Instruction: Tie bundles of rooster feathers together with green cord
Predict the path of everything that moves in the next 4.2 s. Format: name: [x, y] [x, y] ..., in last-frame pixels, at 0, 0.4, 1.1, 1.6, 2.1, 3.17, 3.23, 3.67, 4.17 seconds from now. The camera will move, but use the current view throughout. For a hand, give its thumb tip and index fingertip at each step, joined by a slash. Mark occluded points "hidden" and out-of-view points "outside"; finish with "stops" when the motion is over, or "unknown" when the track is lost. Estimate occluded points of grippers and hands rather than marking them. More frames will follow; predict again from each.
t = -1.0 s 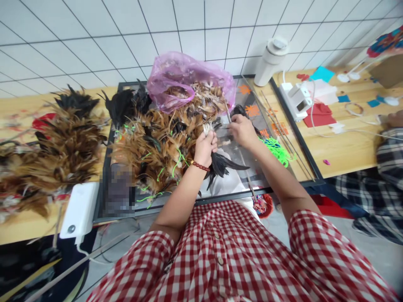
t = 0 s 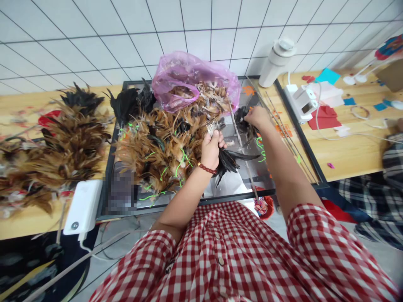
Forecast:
bundle of long black feathers: [225, 158] [227, 160] [227, 159] [229, 164] [228, 163] [228, 168] [228, 168] [232, 165] [230, 161]
black feather: [247, 116] [250, 113] [240, 134] hidden hidden hidden hidden hidden hidden
tuft of black feathers: hidden hidden hidden [241, 119] [241, 119] [249, 114] [253, 107] [248, 131] hidden
left hand: [219, 125]/[219, 135] [221, 129]/[221, 137] [219, 125]/[221, 134] [227, 131]/[226, 139] stops
right hand: [245, 120]/[248, 120] [253, 103]/[254, 103] [234, 143]/[231, 139] [254, 130]/[252, 125] [238, 142]/[239, 139] [249, 109]/[249, 109] [254, 104]/[255, 101] [250, 133]/[246, 128] [239, 179]/[231, 170]

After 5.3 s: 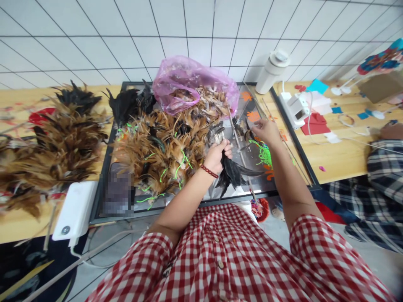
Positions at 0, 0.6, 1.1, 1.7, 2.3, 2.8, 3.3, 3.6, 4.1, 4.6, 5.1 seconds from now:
bundle of long black feathers: [230, 167] [232, 166] [230, 162] [229, 157] [229, 156] [227, 163] [229, 167] [231, 168] [231, 169] [232, 168] [232, 160]
slender black feather: [247, 132] [239, 129] [235, 146] [240, 140] hidden hidden hidden hidden hidden hidden hidden
curved black feather: hidden hidden hidden hidden hidden [250, 144] [243, 129] [244, 128] [240, 117] [245, 147] hidden
left hand: [230, 137]/[228, 143] [228, 141]/[230, 143] [233, 136]/[233, 141] [223, 132]/[221, 137] [225, 133]/[222, 136] [225, 132]/[224, 138] [225, 135]/[224, 138] [226, 136]/[227, 139] [230, 137]/[230, 140] [230, 131]/[231, 138] [224, 131]/[224, 137]
right hand: [251, 127]/[252, 125] [249, 136]/[250, 137] [238, 160]/[237, 161] [267, 143]/[267, 142] [232, 140]/[233, 140] [245, 131]/[246, 135] [270, 116]/[269, 117] [233, 137]/[233, 135] [234, 131]/[237, 132] [230, 146]/[230, 145] [262, 122]/[259, 130]

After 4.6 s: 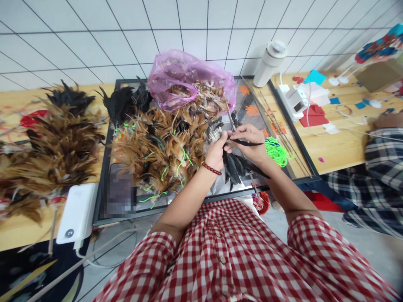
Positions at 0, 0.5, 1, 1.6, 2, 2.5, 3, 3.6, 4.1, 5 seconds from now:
bundle of long black feathers: [233, 164] [232, 156] [232, 162] [234, 163] [233, 155] [230, 159] [232, 157] [227, 161] [223, 167] [222, 168]
thin wooden stick: [242, 150] [242, 150] [242, 150] [242, 150] [242, 150] [242, 150] [242, 150] [242, 150] [242, 152] [288, 172]
narrow black feather: hidden [247, 131] [245, 113] [262, 122] [240, 140] hidden hidden hidden hidden hidden
left hand: [230, 127]/[231, 134] [223, 127]/[224, 133] [223, 128]/[226, 135] [228, 127]/[231, 135] [223, 130]/[225, 137] [220, 126]/[222, 137] [229, 127]/[229, 137] [220, 125]/[221, 136] [224, 135]/[227, 137] [229, 132]/[230, 137]
right hand: [230, 142]/[231, 141] [262, 116]/[259, 125] [247, 119]/[248, 121] [243, 125]/[248, 122] [237, 142]/[234, 140] [237, 121]/[232, 124] [232, 141]/[239, 134] [247, 121]/[251, 125] [243, 135]/[243, 136] [279, 166]/[282, 170]

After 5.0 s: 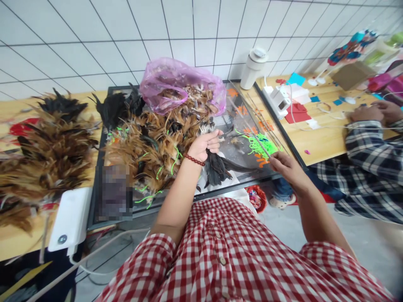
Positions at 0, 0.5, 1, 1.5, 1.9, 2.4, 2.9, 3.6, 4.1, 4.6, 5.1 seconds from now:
bundle of long black feathers: [215, 164] [215, 161] [218, 167] [219, 168] [220, 168] [221, 177] [221, 178] [239, 115] [238, 74] [234, 78] [231, 127]
thin wooden stick: [277, 164] [285, 157] hidden hidden hidden [277, 142] stops
left hand: [220, 130]/[220, 134] [220, 121]/[218, 128] [225, 134]/[223, 137] [223, 138]/[220, 141] [223, 136]/[219, 140] [240, 154]/[229, 148] [242, 165]/[229, 157] [223, 145]/[221, 131] [223, 154]/[222, 139] [227, 153]/[226, 142] [242, 146]/[251, 141]
right hand: [268, 158]/[271, 163] [284, 160]/[285, 160] [251, 104]/[246, 99] [241, 114]/[238, 112] [246, 134]/[239, 130] [234, 145]/[217, 138] [233, 154]/[227, 155] [261, 106]/[261, 106] [239, 95]/[240, 97] [245, 98]/[248, 98] [257, 134]/[258, 131]

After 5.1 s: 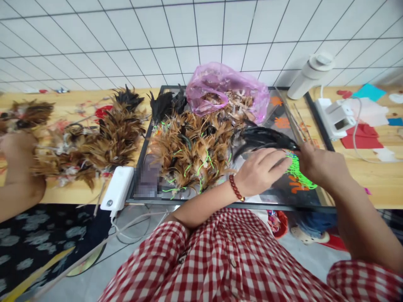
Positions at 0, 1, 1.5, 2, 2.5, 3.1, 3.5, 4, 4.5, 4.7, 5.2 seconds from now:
bundle of long black feathers: [268, 138] [265, 125] [256, 129] [262, 132] [262, 131] [265, 134] [270, 133] [279, 133] [286, 131] [308, 149] [272, 187]
bunch of short black feathers: hidden hidden hidden hidden hidden hidden [255, 131] [237, 128] [252, 136] [264, 140] [264, 140]
left hand: [280, 166]/[291, 162] [266, 171]/[273, 167] unknown
right hand: [298, 154]/[300, 149] [274, 151]/[273, 152] [262, 158]/[262, 159] unknown

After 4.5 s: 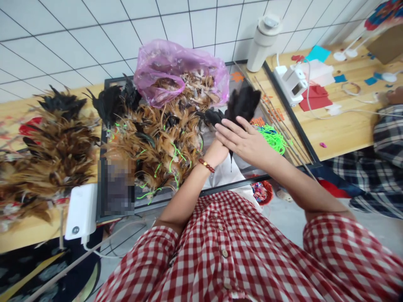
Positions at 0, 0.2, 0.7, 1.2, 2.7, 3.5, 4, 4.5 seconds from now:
bundle of long black feathers: [243, 107] [267, 120] [241, 165] [230, 164] [225, 164] [225, 162] [225, 160] [222, 158]
bunch of short black feathers: [213, 119] [226, 121] stops
piece of green cord: hidden hidden hidden hidden [256, 131] [245, 144] [239, 142] [235, 140]
left hand: [231, 141]/[231, 140] [233, 149]/[231, 151] [242, 135]/[242, 143] [246, 141]/[242, 149] [235, 138]/[233, 142] unknown
right hand: [230, 144]/[217, 140] [238, 139]/[235, 146] [232, 152]/[237, 159] [247, 139]/[231, 132] [257, 126]/[253, 125] [253, 135]/[251, 139] [247, 142]/[246, 145] [245, 139]/[243, 143]

